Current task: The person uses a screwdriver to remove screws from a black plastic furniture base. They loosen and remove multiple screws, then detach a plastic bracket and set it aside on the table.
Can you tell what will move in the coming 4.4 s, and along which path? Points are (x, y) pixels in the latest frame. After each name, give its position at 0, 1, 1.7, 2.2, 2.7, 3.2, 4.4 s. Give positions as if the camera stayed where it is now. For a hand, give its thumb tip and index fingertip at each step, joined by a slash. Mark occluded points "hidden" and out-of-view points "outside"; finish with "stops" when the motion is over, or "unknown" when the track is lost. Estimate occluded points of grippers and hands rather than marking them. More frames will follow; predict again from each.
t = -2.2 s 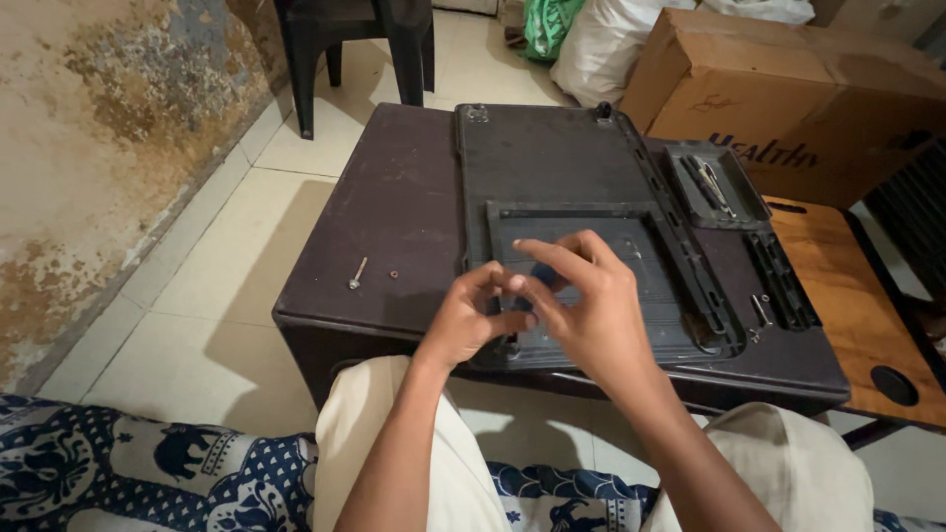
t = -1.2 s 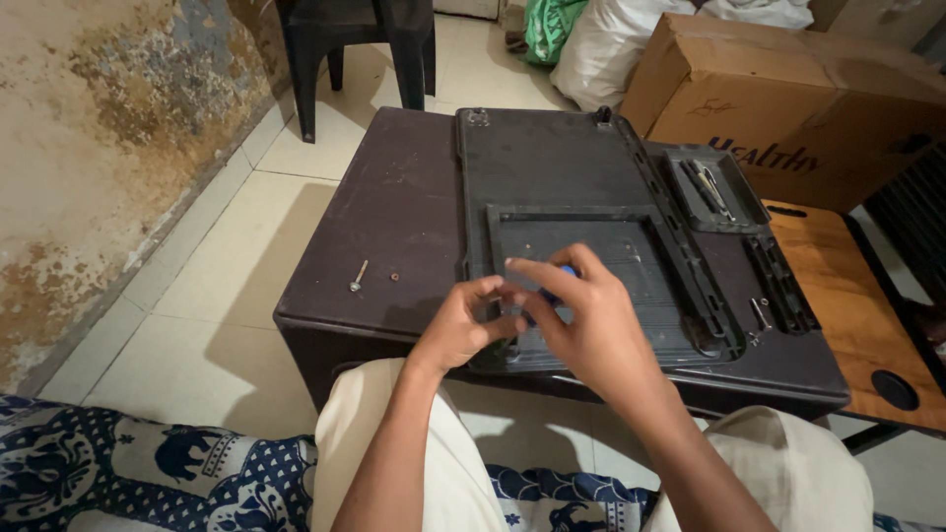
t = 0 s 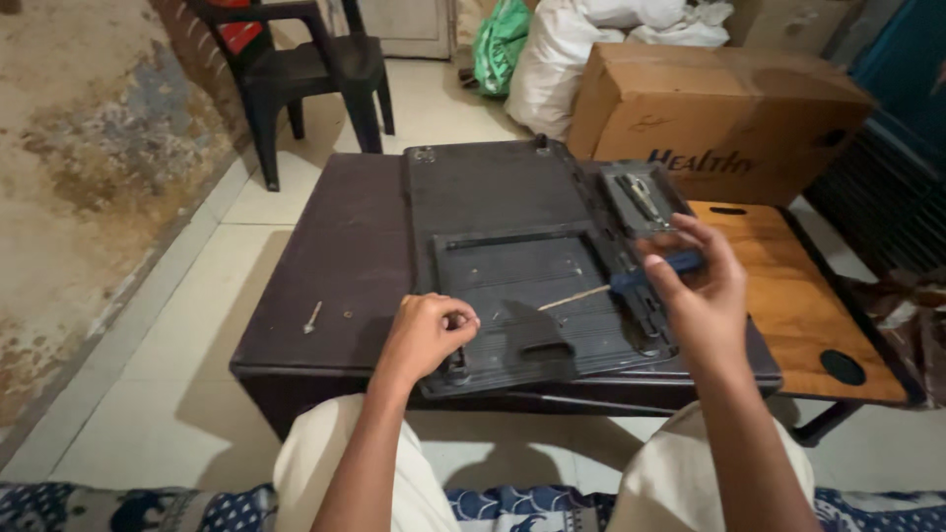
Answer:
blue-handled screwdriver: (618, 284) (532, 295) (496, 300) (491, 303) (492, 302) (477, 301) (471, 290)
left hand: (471, 327)/(470, 322) (445, 288)/(443, 282) (446, 289)/(444, 281) (447, 291)/(446, 283) (448, 292)/(448, 283) (451, 290)/(451, 283) (467, 315)/(474, 314)
right hand: (651, 262)/(670, 222) (550, 278)/(563, 243) (506, 287)/(520, 250) (500, 291)/(511, 255) (500, 292)/(512, 255) (481, 295)/(483, 259) (446, 267)/(461, 279)

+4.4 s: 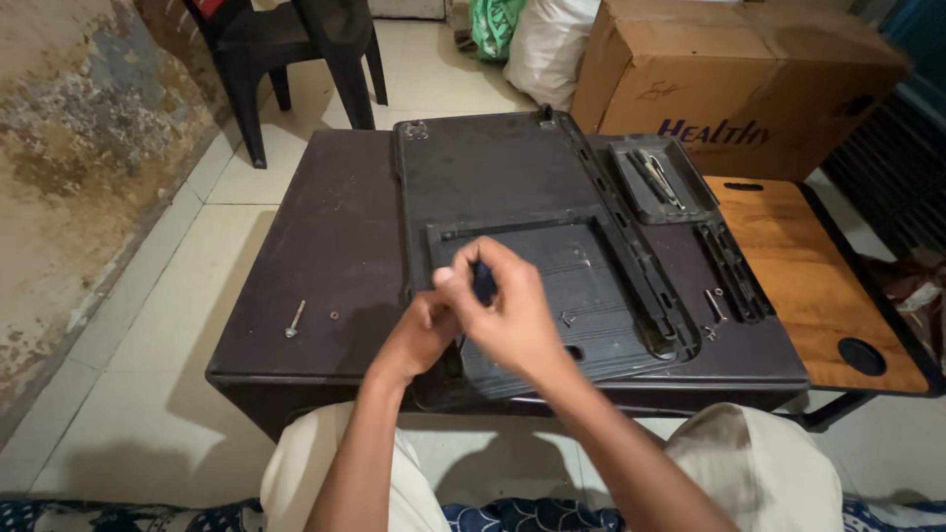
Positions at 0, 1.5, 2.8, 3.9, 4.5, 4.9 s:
blue-handled screwdriver: (476, 293) (498, 287) (485, 301) (475, 297) stops
left hand: (472, 316)/(480, 314) (485, 323)/(487, 316) (468, 289)/(471, 283) (467, 286)/(469, 294) (474, 304)/(489, 297) (471, 307)/(484, 300)
right hand: (447, 274)/(464, 286) (485, 258)/(521, 255) (489, 285)/(485, 248) (477, 295)/(472, 251) (487, 278)/(482, 252) (484, 276)/(479, 247)

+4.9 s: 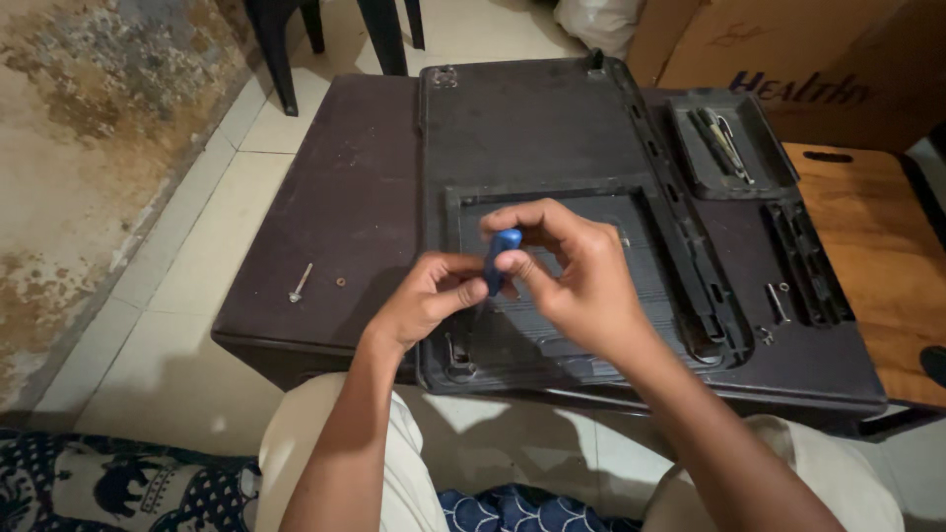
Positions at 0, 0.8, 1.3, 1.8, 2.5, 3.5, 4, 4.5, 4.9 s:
blue-handled screwdriver: (492, 278) (485, 272) (489, 276) (488, 274) (495, 280) (498, 275) (490, 271) (413, 245) (372, 222)
left hand: (485, 289)/(501, 280) (492, 299)/(497, 267) (486, 294)/(493, 274) (483, 288)/(495, 264) (496, 301)/(498, 274) (488, 282)/(501, 267) (495, 305)/(486, 258) (414, 267)/(428, 241) (359, 239)/(379, 213)
right hand: (497, 259)/(494, 223) (473, 272)/(480, 223) (480, 256)/(498, 233) (485, 264)/(483, 217) (484, 261)/(497, 236) (493, 265)/(496, 189) (496, 270)/(498, 198) (502, 266)/(497, 247) (481, 334)/(473, 326)

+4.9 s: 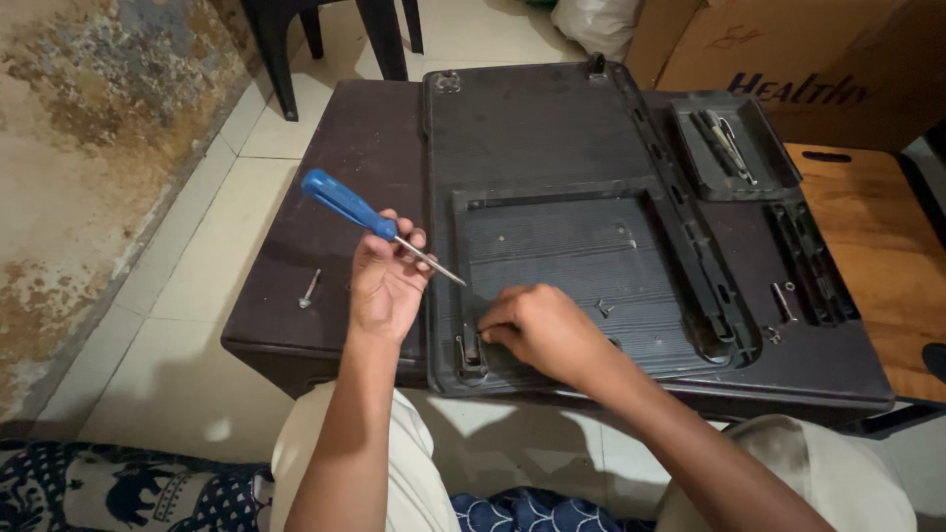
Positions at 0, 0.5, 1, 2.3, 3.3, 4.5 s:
blue-handled screwdriver: (381, 226) (396, 230) (400, 230) (408, 230) (457, 255) (458, 276)
small metal screw: (482, 334) (479, 330) (519, 285) hidden hidden hidden
left hand: (369, 244)/(388, 217) (385, 245)/(405, 221) (388, 245)/(411, 224) (400, 245)/(420, 227) (459, 263)/(486, 255) (465, 283)/(489, 275)
right hand: (491, 337)/(483, 329) (491, 334)/(484, 327) (523, 288)/(520, 283) (515, 284)/(514, 260) (425, 228)/(432, 169) (427, 251)/(430, 219)

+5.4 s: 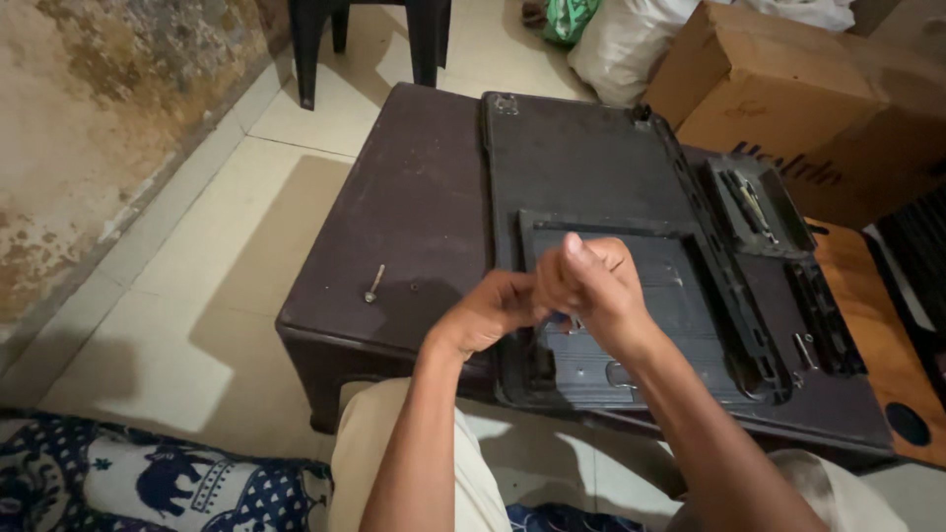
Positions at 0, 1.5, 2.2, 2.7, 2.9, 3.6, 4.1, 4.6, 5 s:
blue-handled screwdriver: (556, 301) (557, 297) (568, 294) (570, 298) (568, 300) (576, 305) (568, 310) (574, 310) (558, 307)
left hand: (550, 318)/(561, 314) (555, 314)/(571, 303) (570, 318)/(580, 301) (564, 323)/(575, 302) (553, 305)/(581, 291) (572, 318)/(593, 313) (567, 320)/(588, 312) (567, 335)/(579, 312) (563, 340)/(572, 321)
right hand: (571, 233)/(593, 294) (556, 282)/(568, 261) (580, 273)/(592, 250) (578, 280)/(588, 253) (589, 284)/(580, 267) (586, 298)/(568, 259) (564, 290)/(578, 278) (561, 308)/(582, 271) (548, 317)/(540, 293)

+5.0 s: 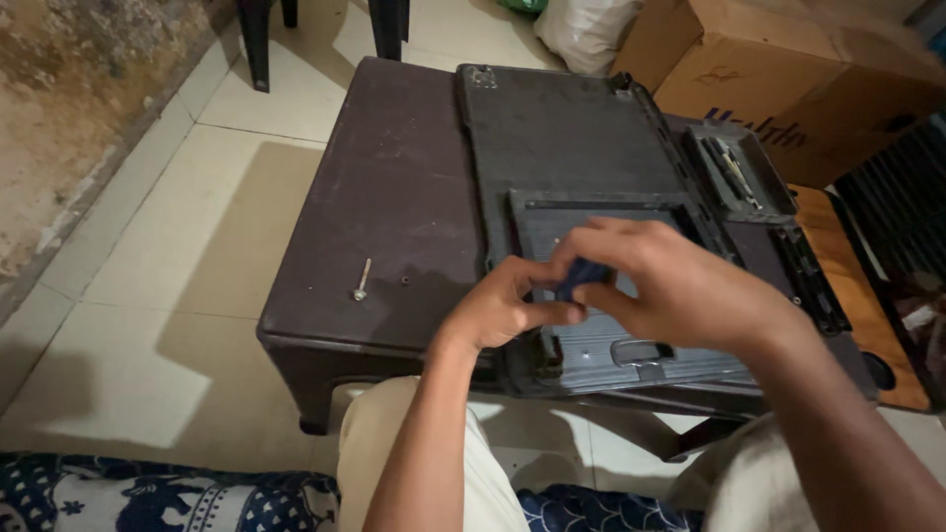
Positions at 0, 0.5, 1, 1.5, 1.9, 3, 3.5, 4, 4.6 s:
blue-handled screwdriver: (571, 288) (577, 289) (576, 289) (584, 292) (580, 281) (584, 289) (591, 281) (586, 288) (713, 251)
left hand: (574, 321)/(581, 301) (571, 302)/(583, 286) (574, 309)/(584, 279) (574, 303)/(595, 283) (571, 295)/(584, 279) (572, 312)/(585, 285) (574, 304)/(585, 284) (521, 349)/(527, 320) (543, 297)/(539, 289)
right hand: (568, 302)/(556, 276) (578, 305)/(571, 269) (576, 306)/(563, 269) (603, 302)/(592, 271) (574, 295)/(567, 224) (582, 283)/(584, 235) (576, 279)/(585, 230) (607, 295)/(590, 239) (751, 253)/(790, 205)

